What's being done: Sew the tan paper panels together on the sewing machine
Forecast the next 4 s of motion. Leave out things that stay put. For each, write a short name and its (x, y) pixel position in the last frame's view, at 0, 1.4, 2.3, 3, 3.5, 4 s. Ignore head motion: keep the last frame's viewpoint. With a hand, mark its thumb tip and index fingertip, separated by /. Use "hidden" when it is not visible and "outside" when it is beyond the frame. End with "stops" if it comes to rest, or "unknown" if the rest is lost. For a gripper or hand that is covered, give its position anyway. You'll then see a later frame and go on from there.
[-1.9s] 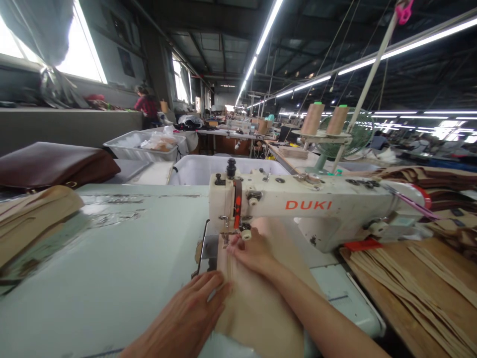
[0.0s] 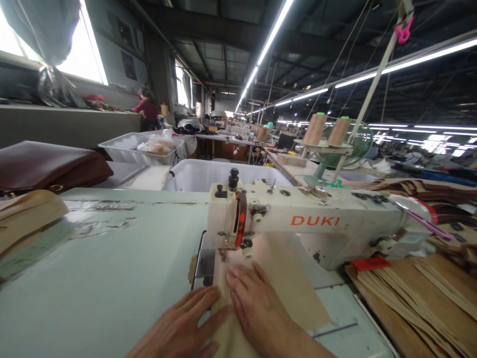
tan panel with zipper strip: (268, 283) (269, 262) (260, 273) (284, 318) (286, 302) (287, 302)
left hand: (206, 331)/(238, 308) (218, 299)/(232, 264) (218, 304)/(230, 273) (219, 313)/(230, 273) (215, 311)/(227, 267) (215, 308)/(227, 267)
right hand: (235, 296)/(222, 277) (237, 269)/(225, 258) unknown

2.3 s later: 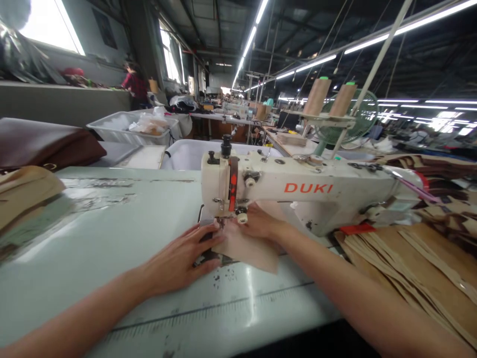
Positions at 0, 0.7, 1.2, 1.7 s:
tan panel with zipper strip: (255, 237) (275, 271) (278, 259) (279, 259)

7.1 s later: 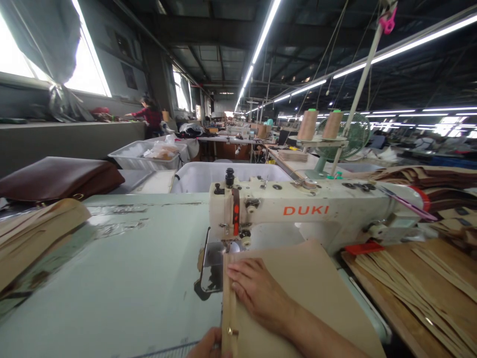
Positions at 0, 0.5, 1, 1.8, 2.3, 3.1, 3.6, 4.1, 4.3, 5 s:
tan panel with zipper strip: (297, 298) (279, 282) (284, 284) (302, 308) (309, 306) (304, 308) (303, 310) (301, 307) (302, 304) (297, 277)
tan panel with narrow slot: (34, 234) (34, 234) outside (171, 322) (188, 316) (184, 316) (179, 324) (180, 319) (183, 315) (188, 275)
right hand: (233, 285)/(224, 273) (233, 289)/(224, 273) (232, 289)/(223, 272) (232, 293)/(225, 275) (234, 303)/(225, 282) (238, 304)/(227, 291) (237, 306)/(226, 288) (239, 306)/(228, 295) (252, 270)/(240, 262) (239, 270)/(228, 258)

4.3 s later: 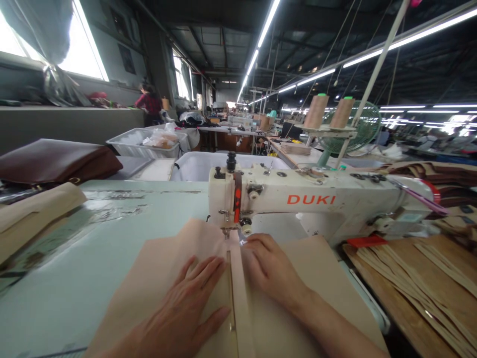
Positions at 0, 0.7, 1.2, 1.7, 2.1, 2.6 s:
tan panel with zipper strip: (302, 292) (297, 266) (300, 264) (304, 296) (301, 300) (304, 301)
tan panel with narrow slot: (177, 300) (183, 265) (176, 291) outside outside hidden
left hand: (221, 309)/(229, 266) (225, 289)/(229, 246) (229, 295)/(232, 251) outside outside/(197, 318) outside/(214, 344)
right hand: (251, 257)/(239, 249) (238, 258)/(227, 245) (247, 261)/(231, 248) outside outside outside

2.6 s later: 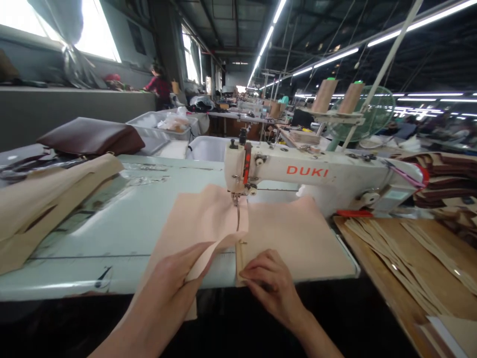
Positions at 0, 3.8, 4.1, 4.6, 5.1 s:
tan panel with zipper strip: (292, 239) (285, 213) (284, 208) (278, 202) (279, 201)
tan panel with narrow slot: (195, 244) (205, 217) (206, 213) (206, 201) (209, 198)
left hand: (219, 256)/(229, 247) (232, 253)/(244, 226) (232, 250)/(244, 223) (233, 244)/(241, 210) (236, 237)/(241, 209)
right hand: (245, 278)/(240, 277) (242, 199)/(241, 198) (250, 208)/(242, 208) stops

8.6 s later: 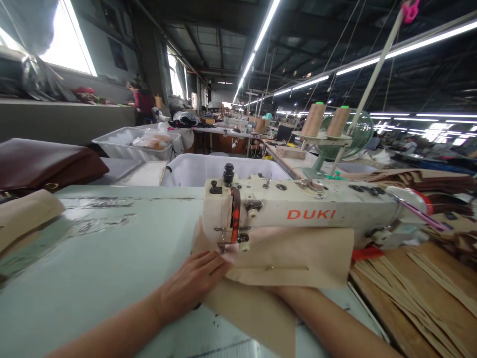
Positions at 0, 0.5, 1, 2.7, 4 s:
tan panel with zipper strip: (253, 303) (244, 275) (245, 268) (255, 276) hidden
tan panel with narrow slot: (279, 257) (278, 251) (280, 250) (272, 251) (253, 243)
left hand: (224, 275)/(235, 270) (215, 263)/(229, 259) (225, 279)/(227, 261) (218, 280)/(225, 277) (218, 299)/(224, 258)

